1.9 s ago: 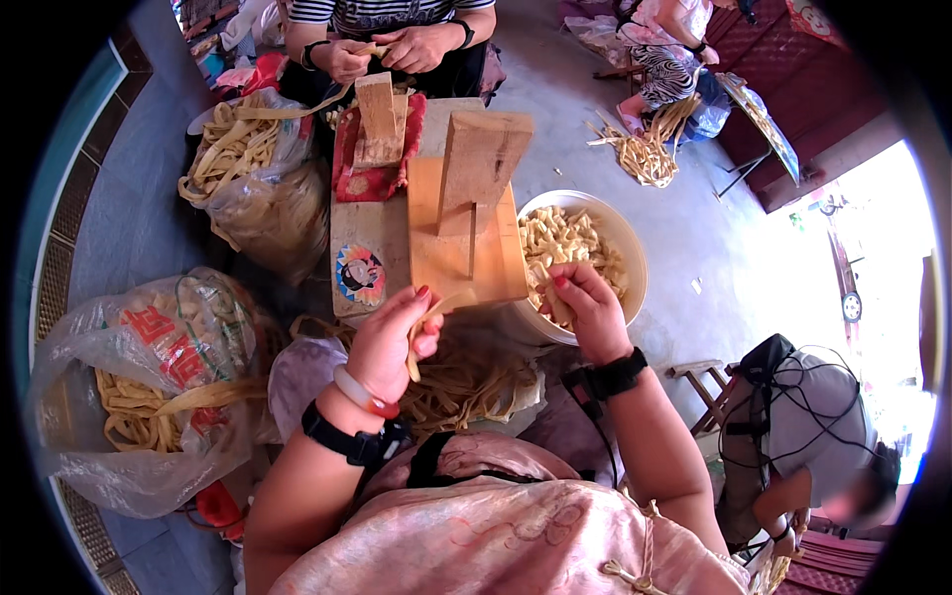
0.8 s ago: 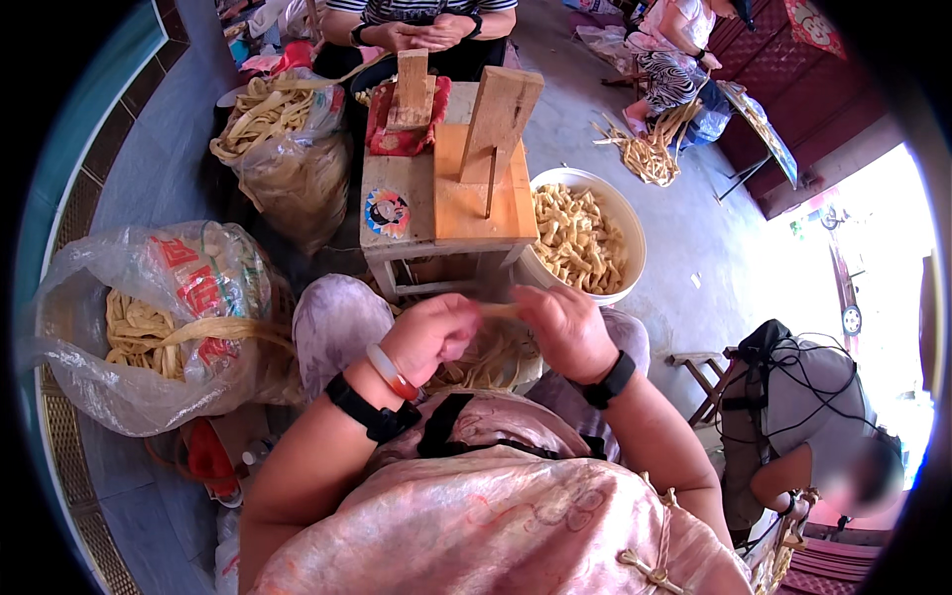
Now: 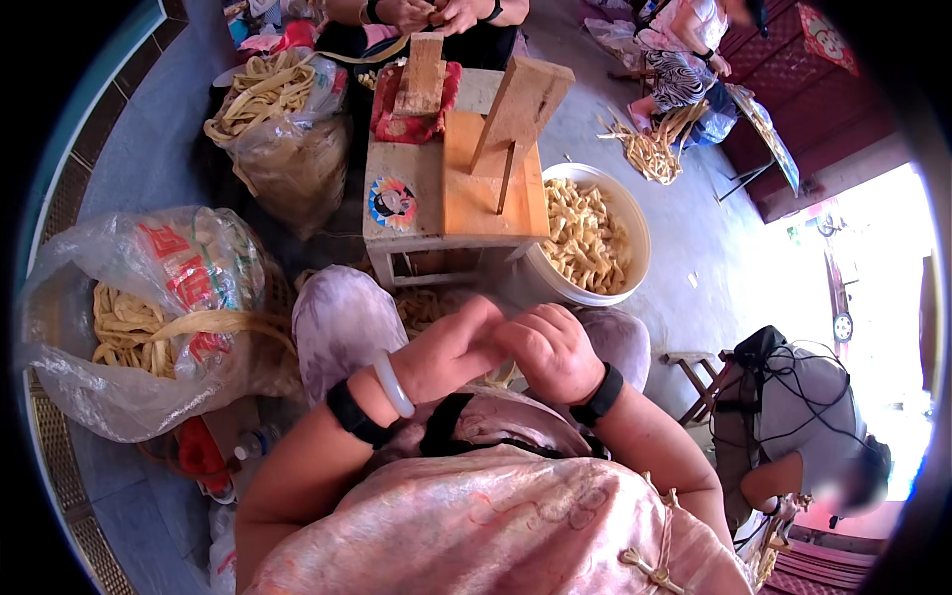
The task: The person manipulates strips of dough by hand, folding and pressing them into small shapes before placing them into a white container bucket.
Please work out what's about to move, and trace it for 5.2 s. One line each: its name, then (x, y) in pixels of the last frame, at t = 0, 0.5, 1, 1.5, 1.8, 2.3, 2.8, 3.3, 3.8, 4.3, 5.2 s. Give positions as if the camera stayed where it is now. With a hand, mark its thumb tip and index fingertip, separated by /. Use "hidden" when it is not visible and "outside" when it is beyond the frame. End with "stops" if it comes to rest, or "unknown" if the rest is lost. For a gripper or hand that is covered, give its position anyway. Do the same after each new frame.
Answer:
short dough strip: (493, 325) (486, 334) (480, 323) (473, 311) (484, 303) (477, 345) (472, 351) (486, 366) (464, 341) (462, 362) hidden
left hand: (499, 355)/(502, 330) (479, 343)/(493, 319) (479, 317)/(489, 298) (468, 325)/(471, 308) (471, 315)/(477, 300) (471, 359)/(483, 329) (463, 350)/(465, 334) (468, 366)/(462, 390) (445, 334)/(446, 361) (443, 350)/(432, 381) (476, 385)/(479, 362)
right hand: (510, 349)/(504, 334) (503, 321)/(504, 318) (496, 324)/(493, 291) (493, 318)/(498, 307) (496, 319)/(500, 306) (494, 353)/(500, 342) (493, 352)/(499, 343) (491, 383)/(504, 393) (478, 358)/(480, 346) (479, 368)/(490, 385) (504, 375)/(506, 382)

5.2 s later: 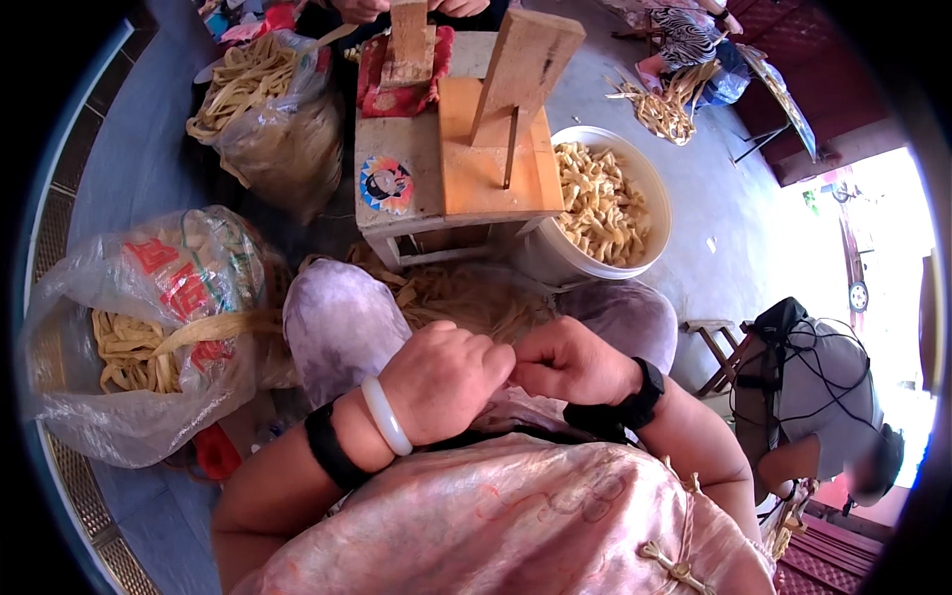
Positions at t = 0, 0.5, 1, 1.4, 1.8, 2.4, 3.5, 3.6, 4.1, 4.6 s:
short dough strip: hidden hidden (527, 336) (544, 330) (568, 322) hidden hidden hidden hidden hidden
left hand: (490, 379)/(492, 355) (505, 383)/(494, 369) (529, 350)/(533, 328) (528, 376)/(512, 356) (584, 356)/(577, 347) (531, 402)/(513, 389) (508, 362)/(539, 310) (507, 359)/(527, 331) (505, 378)/(503, 362) (538, 351)/(538, 349)
right hand: (519, 369)/(522, 375) (513, 378)/(521, 385) (549, 330)/(547, 352) (524, 369)/(527, 378) (600, 322)/(606, 380) (531, 389)/(533, 375) (520, 361)/(517, 349) (527, 362)/(534, 349) (518, 382)/(524, 376) (565, 324)/(557, 354)

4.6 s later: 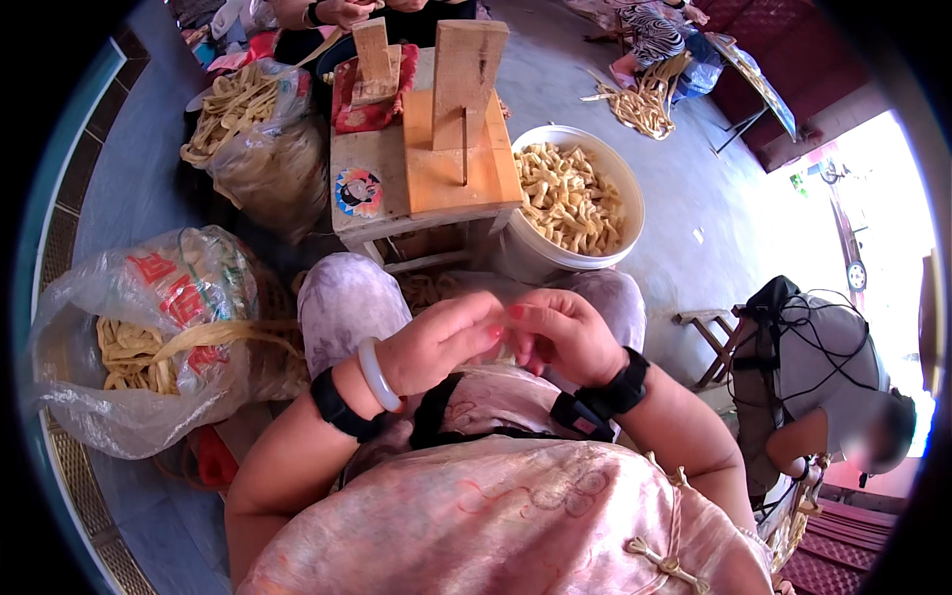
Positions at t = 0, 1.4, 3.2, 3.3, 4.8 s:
left hand: (498, 330)/(501, 330) (486, 379)/(482, 360) (296, 363)/(289, 332) (300, 362)/(291, 331) (353, 218)/(352, 204)
right hand: (523, 302)/(519, 333) (507, 372)/(519, 374) (498, 343)/(488, 331) (498, 343)/(488, 331) (529, 293)/(514, 261)

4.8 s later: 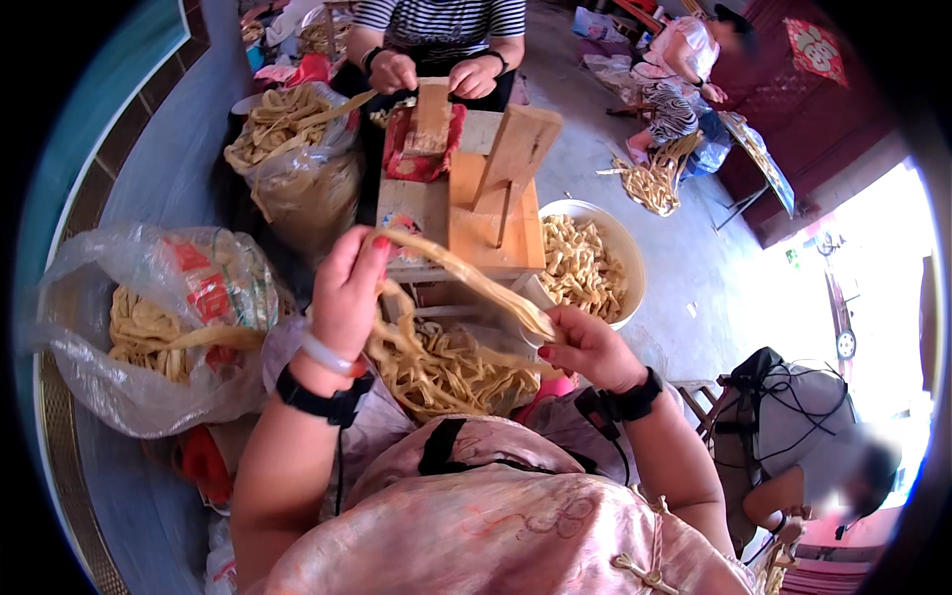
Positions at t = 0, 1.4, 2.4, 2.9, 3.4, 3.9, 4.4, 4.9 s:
long dough strip: (451, 265) (465, 343) (491, 335) (483, 324) (467, 318) (477, 329) (488, 222) (498, 318)
left hand: (403, 261)/(403, 247) (474, 351)/(470, 347) (481, 350)/(498, 327) (480, 328)/(486, 315) (450, 282)/(450, 295) (476, 289)/(474, 288) (473, 227)/(471, 239) (492, 322)/(517, 277)
right hand: (543, 346)/(532, 318) (499, 351)/(496, 336) (499, 333)/(491, 325) (499, 344)/(499, 327) (511, 341)/(514, 357) (503, 349)/(510, 337) (526, 238)/(524, 231) (522, 323)/(524, 312)

